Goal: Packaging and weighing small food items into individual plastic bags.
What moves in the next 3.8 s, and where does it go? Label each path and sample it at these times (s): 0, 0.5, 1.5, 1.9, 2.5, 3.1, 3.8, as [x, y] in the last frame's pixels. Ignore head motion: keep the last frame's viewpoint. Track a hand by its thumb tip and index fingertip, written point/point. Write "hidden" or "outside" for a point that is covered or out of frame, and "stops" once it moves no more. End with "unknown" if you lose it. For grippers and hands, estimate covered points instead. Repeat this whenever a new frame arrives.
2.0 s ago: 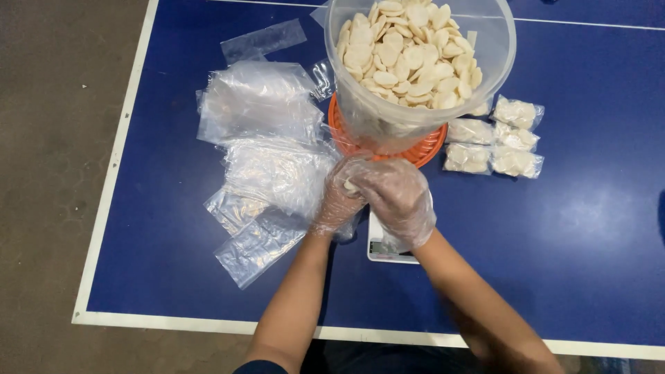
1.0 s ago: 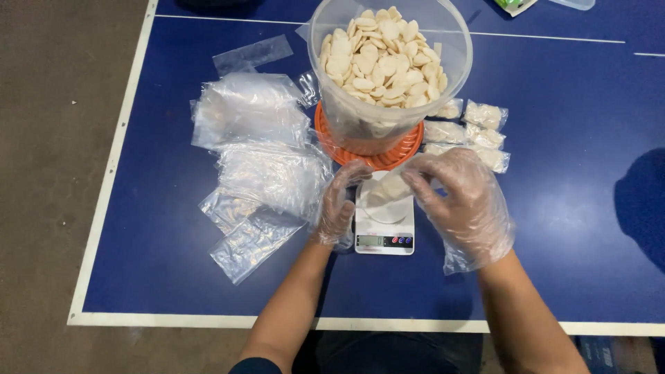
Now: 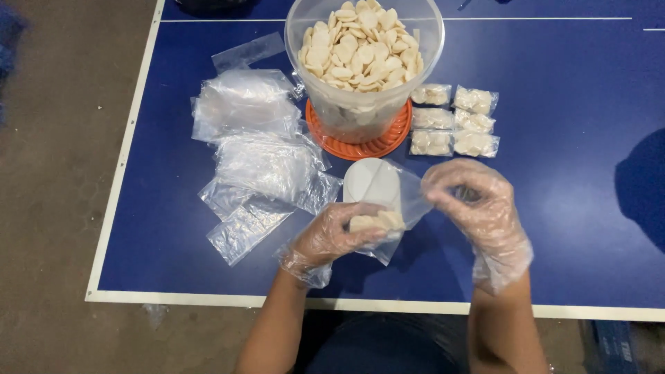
clear plastic bag of pale crackers: [382, 215] [387, 193] [408, 209] [407, 212] [397, 220] [392, 200] [370, 187]
left hand: [391, 238]/[392, 209] [383, 190]/[387, 178] [403, 203]/[409, 192] [410, 206]/[412, 190] [402, 207]/[401, 191] [383, 197]/[384, 185] [341, 168]/[328, 154]
right hand: [422, 198]/[428, 190] [381, 199]/[384, 173] [389, 244]/[389, 194] [415, 200]/[424, 195] [400, 209]/[403, 194] [382, 207]/[390, 194] [435, 178]/[425, 185]

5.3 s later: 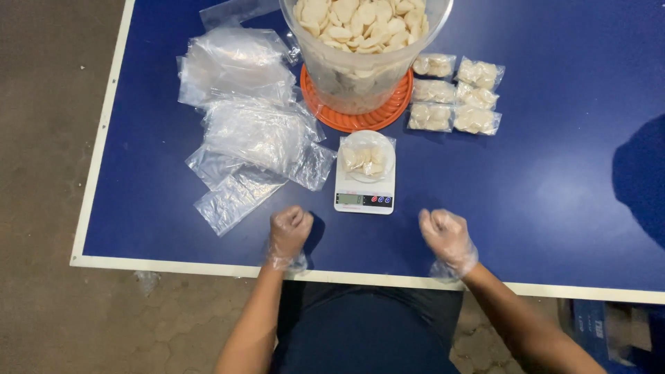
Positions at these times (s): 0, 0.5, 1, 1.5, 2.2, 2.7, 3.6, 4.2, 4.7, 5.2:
clear plastic bag of pale crackers: [366, 160] [366, 160] [366, 160] [367, 163] [372, 191] [393, 170] [394, 173] [387, 171] stops
left hand: [308, 217]/[296, 231] [285, 239]/[277, 258] [337, 175]/[331, 166] [354, 175]/[351, 159] [358, 172]/[372, 183] [377, 167]/[370, 158] [388, 169]/[384, 161] [376, 171]/[386, 164] [393, 180]/[387, 159] [395, 167]/[390, 167]
right hand: [424, 214]/[440, 236] [450, 229]/[463, 255] [405, 168]/[409, 169] [358, 178]/[375, 156] [372, 208]/[372, 198] [375, 195]/[386, 160] [393, 168]/[411, 145] [369, 193]/[385, 156] [379, 182]/[397, 160] [391, 172]/[398, 172]

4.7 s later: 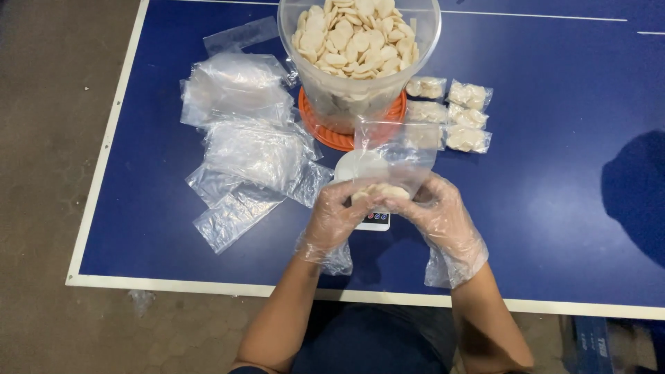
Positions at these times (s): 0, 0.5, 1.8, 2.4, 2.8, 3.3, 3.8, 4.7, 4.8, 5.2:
clear plastic bag of pale crackers: [384, 186] [385, 185] [401, 198] [381, 203] [389, 199] [387, 199] [395, 218] [390, 227] [391, 224] [396, 214]
left hand: [388, 198]/[382, 178] [390, 186]/[385, 186] [393, 202]/[392, 192] [373, 169]/[374, 158] [372, 184]/[351, 135] [390, 198]/[388, 181] [390, 221]/[393, 201] [384, 218]/[381, 196] [386, 218]/[381, 196] [387, 229]/[386, 193]
right hand: [375, 200]/[392, 179] [386, 190]/[393, 190] [446, 155]/[446, 151] [363, 223]/[366, 203] [374, 212]/[381, 193] [380, 197]/[384, 192] [393, 213]/[399, 194] [388, 246]/[386, 197] [388, 244]/[382, 212] [399, 228]/[395, 200]

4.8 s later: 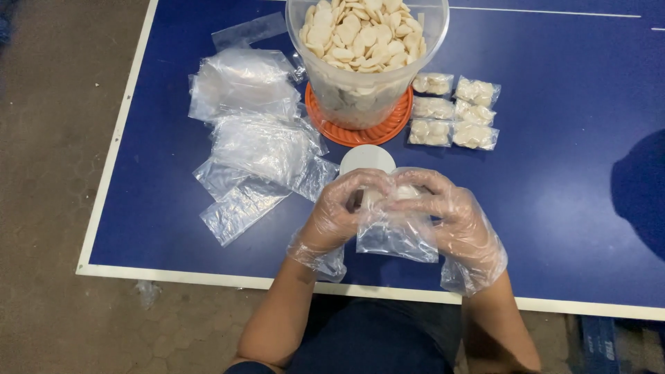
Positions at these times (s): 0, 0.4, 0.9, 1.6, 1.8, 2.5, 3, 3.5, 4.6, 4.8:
clear plastic bag of pale crackers: [397, 216] [402, 205] [388, 198] [391, 198] [399, 200] [409, 209] [416, 208] [416, 205] [434, 156] [430, 153]
left hand: [392, 211]/[388, 189] [394, 221]/[392, 186] [389, 195]/[385, 178] [380, 186]/[383, 178] [390, 196]/[390, 183] [416, 224]/[416, 197] [416, 221]/[420, 198] [411, 212]/[412, 192] [334, 188]/[322, 169] [293, 196]/[286, 188]
right hand: [394, 236]/[389, 204] [405, 220]/[401, 193] [397, 187]/[398, 186] [387, 229]/[392, 206] [390, 219]/[395, 200] [401, 232]/[407, 193] [417, 222]/[434, 201] [410, 223]/[422, 204] [441, 161]/[449, 159] [434, 159]/[447, 158]

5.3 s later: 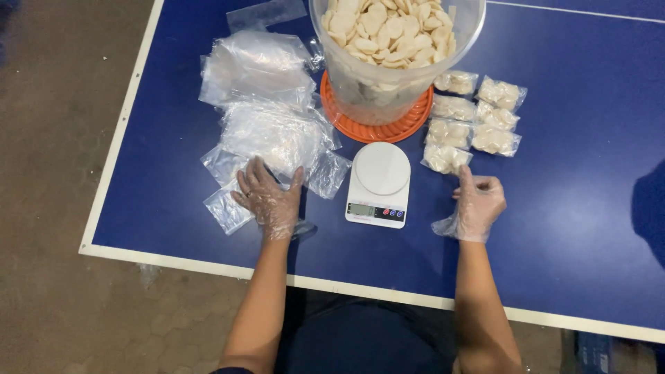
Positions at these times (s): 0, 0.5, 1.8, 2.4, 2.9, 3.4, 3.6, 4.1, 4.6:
small clear plastic bag: [235, 205] [230, 197] [374, 225] [407, 248] [401, 228] [395, 243] [390, 248] [379, 262] [386, 269]
left hand: [301, 172]/[260, 159] [275, 159]/[266, 151] [359, 215]/[379, 202] [407, 233]/[406, 217] [413, 230]/[403, 203] [404, 229]/[398, 223] [377, 196]/[406, 185] [395, 196]/[397, 211] [395, 259]/[438, 248]
right hand: [460, 167]/[467, 182] [468, 199]/[465, 213] [414, 220]/[395, 210] [408, 211]/[416, 217] [415, 214]/[431, 174] [423, 206]/[433, 206] [422, 208]/[425, 202] [433, 211]/[435, 196] [418, 236]/[425, 198]

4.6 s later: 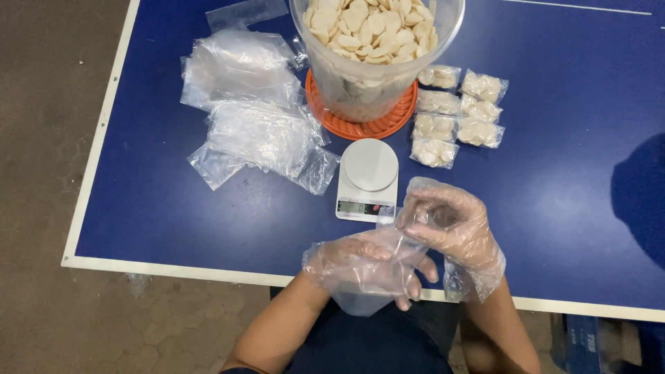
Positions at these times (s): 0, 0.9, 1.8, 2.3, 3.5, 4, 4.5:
small clear plastic bag: [376, 265] [391, 212] [390, 207] [383, 203] [310, 165] stops
left hand: [385, 254]/[427, 241] [389, 237]/[391, 171] [394, 230]/[389, 170] [388, 218]/[382, 170] [312, 160]/[290, 140] [314, 162]/[295, 141] [310, 156]/[293, 138]
right hand: [407, 230]/[411, 192] [426, 242]/[411, 217] [404, 235]/[394, 194] [392, 214]/[376, 205] [372, 56]/[361, 9] [375, 22]/[371, 19] [363, 53]/[362, 31]

